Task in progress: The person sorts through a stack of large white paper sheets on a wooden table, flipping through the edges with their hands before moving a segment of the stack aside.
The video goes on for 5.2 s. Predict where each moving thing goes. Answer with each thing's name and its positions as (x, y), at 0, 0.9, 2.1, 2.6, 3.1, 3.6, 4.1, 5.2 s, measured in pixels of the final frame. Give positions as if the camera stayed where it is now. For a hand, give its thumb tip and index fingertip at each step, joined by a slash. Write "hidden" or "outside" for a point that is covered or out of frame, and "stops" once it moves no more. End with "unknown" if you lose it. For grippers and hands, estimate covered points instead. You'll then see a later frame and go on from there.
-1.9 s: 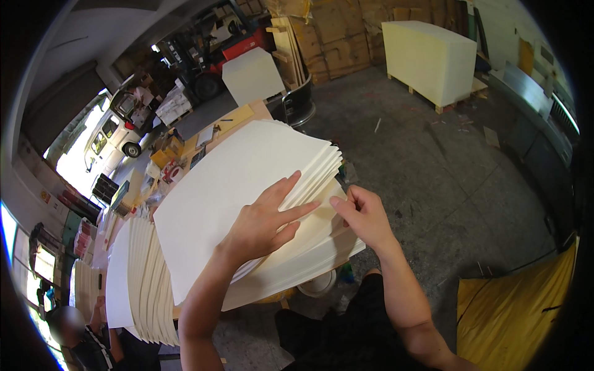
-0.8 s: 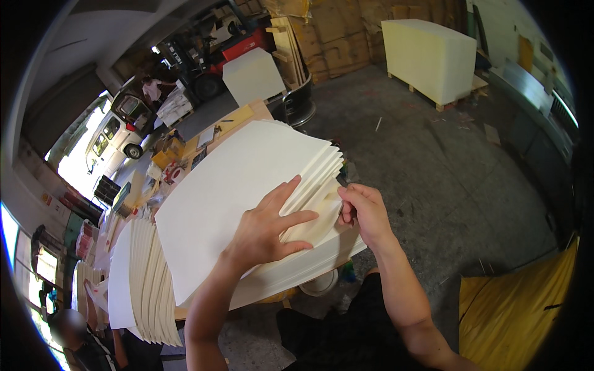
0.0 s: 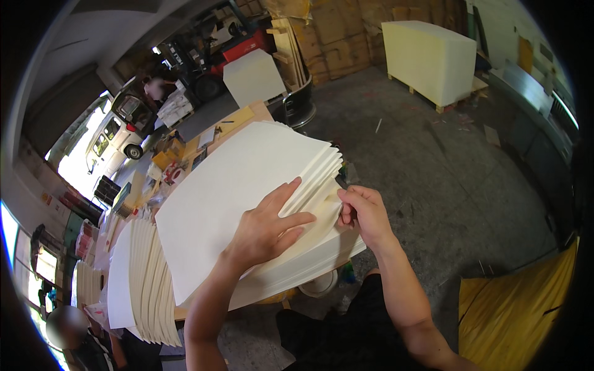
fanned batch of large white paper sheets: (237, 192) (239, 201) (239, 196) (240, 194) (243, 204) (242, 197) (147, 230) (132, 272)
left hand: (300, 234)/(313, 218) (315, 251)/(328, 220) (176, 290)/(187, 262) (158, 242)/(180, 240) (180, 257)/(189, 250) (178, 258)/(180, 240) (128, 310)/(118, 297) (122, 313)/(125, 308)
right hand: (341, 189)/(348, 209) (321, 253)/(316, 236) (321, 170)/(311, 168) (317, 196)/(309, 193) (325, 212)/(320, 210) (325, 196)/(324, 193) (169, 203)/(167, 194) (152, 226)/(156, 224)

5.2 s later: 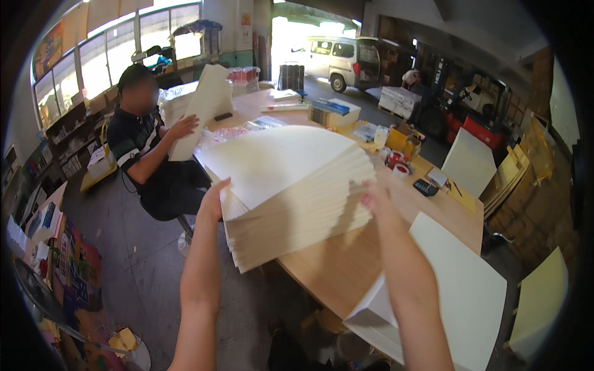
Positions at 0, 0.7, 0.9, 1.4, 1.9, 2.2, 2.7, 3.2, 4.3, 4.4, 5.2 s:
fanned batch of large white paper sheets: (283, 167) (278, 156) stops
batch of large white paper sheets: (441, 297) (441, 297) (441, 297) (451, 294) (452, 298) (453, 299) (454, 299) (454, 298) (449, 295) (449, 295) (454, 293)
left hand: (229, 178)/(237, 178) (453, 322)/(466, 315) (467, 337)/(471, 334) (466, 339)/(472, 336) (456, 357)/(471, 342) (464, 349)/(477, 335) (459, 356)/(470, 344) (460, 357)/(474, 342) (458, 354)/(474, 339) (458, 354)/(474, 339) (462, 349)/(476, 339)
right hand: (363, 181)/(365, 183) (478, 357)/(477, 351) (477, 359)/(475, 354) (490, 346)/(485, 359) (502, 340)/(493, 353) (503, 338)/(491, 353) (504, 340)/(494, 355) (504, 339)/(493, 354) (472, 364)/(476, 365) (471, 364)/(477, 364) (477, 363)/(476, 369)

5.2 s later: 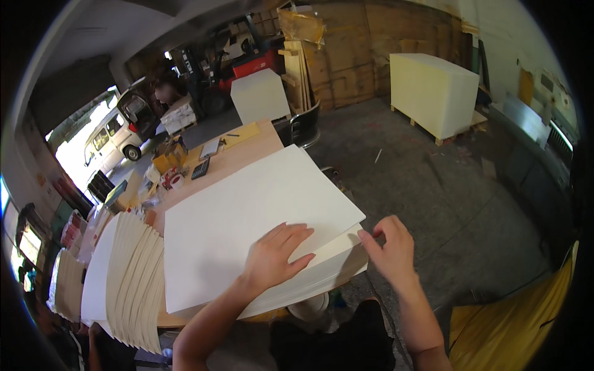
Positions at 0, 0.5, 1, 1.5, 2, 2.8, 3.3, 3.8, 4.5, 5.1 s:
left hand: (310, 253)/(310, 231) (305, 252)/(312, 235) (309, 265)/(311, 238) (310, 263)/(312, 238) (306, 257)/(311, 236) (311, 263)/(313, 239) (315, 262)/(329, 238) (316, 253)/(323, 226) (317, 265)/(318, 235) (306, 248)/(316, 233)
right hand: (366, 235)/(378, 236) (344, 207)/(359, 225) (345, 202)/(357, 224) (349, 199)/(355, 222) (346, 201)/(353, 222) (352, 199)/(357, 221) (327, 267)/(322, 252) (364, 234)/(380, 239) (347, 202)/(353, 223) (345, 205)/(353, 226)

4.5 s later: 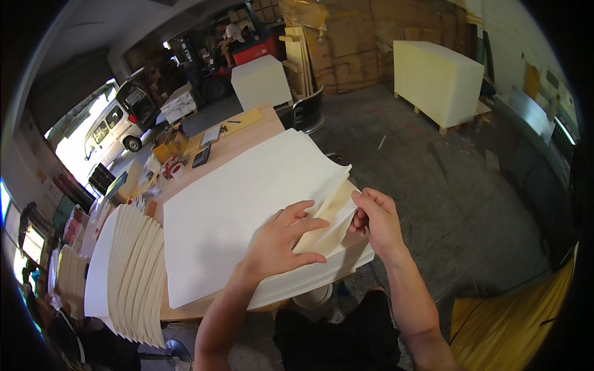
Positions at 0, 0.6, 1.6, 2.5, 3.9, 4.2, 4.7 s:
left hand: (324, 257)/(325, 225) (313, 239)/(323, 223) (318, 250)/(326, 227) (319, 253)/(330, 227) (324, 251)/(332, 224) (324, 254)/(333, 223) (319, 245)/(330, 225)
right hand: (355, 190)/(362, 213) (353, 194)/(361, 216) (357, 191)/(363, 213) (337, 256)/(337, 240) (358, 194)/(365, 216) stops

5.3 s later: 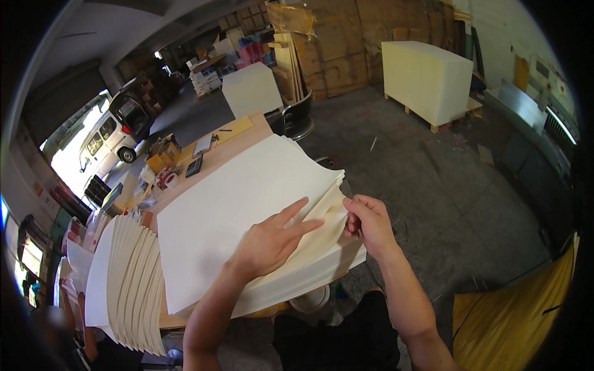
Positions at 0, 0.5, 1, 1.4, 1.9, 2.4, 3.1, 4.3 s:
left hand: (305, 239)/(321, 223) (310, 252)/(318, 228) (314, 259)/(320, 229) (313, 256)/(322, 228) (317, 243)/(317, 207) (308, 228)/(312, 195) (314, 257)/(323, 222) (307, 238)/(324, 222)
right hand: (346, 198)/(353, 219) (353, 195)/(359, 218) (348, 196)/(355, 216) (332, 252)/(333, 241) (336, 255)/(331, 245) (339, 209)/(353, 220) (347, 197)/(354, 216) (344, 202)/(351, 223)

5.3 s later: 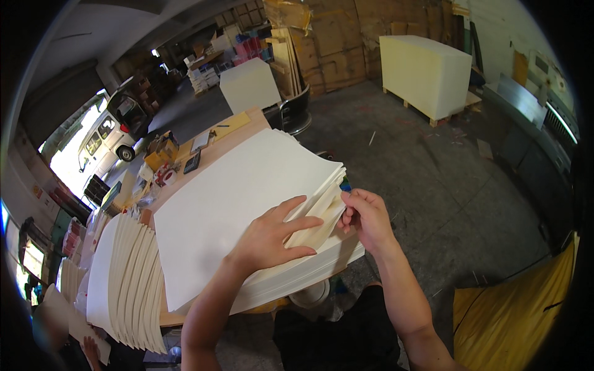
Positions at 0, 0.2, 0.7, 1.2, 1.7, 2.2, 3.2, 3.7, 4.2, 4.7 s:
left hand: (312, 253)/(319, 222) (312, 252)/(318, 221) (310, 247)/(328, 213) (315, 237)/(314, 202) (306, 230)/(321, 216) (312, 253)/(320, 220) (306, 236)/(321, 218) (313, 253)/(318, 223) (310, 246)/(321, 223) (313, 248)/(321, 221)
right hand: (345, 192)/(350, 209) (363, 198)/(369, 215) (326, 257)/(320, 243) (357, 225)/(372, 229) (337, 199)/(350, 217) (344, 194)/(353, 213) (344, 198)/(351, 218) (349, 195)/(354, 214) (348, 194)/(353, 212) (336, 241)/(340, 231)

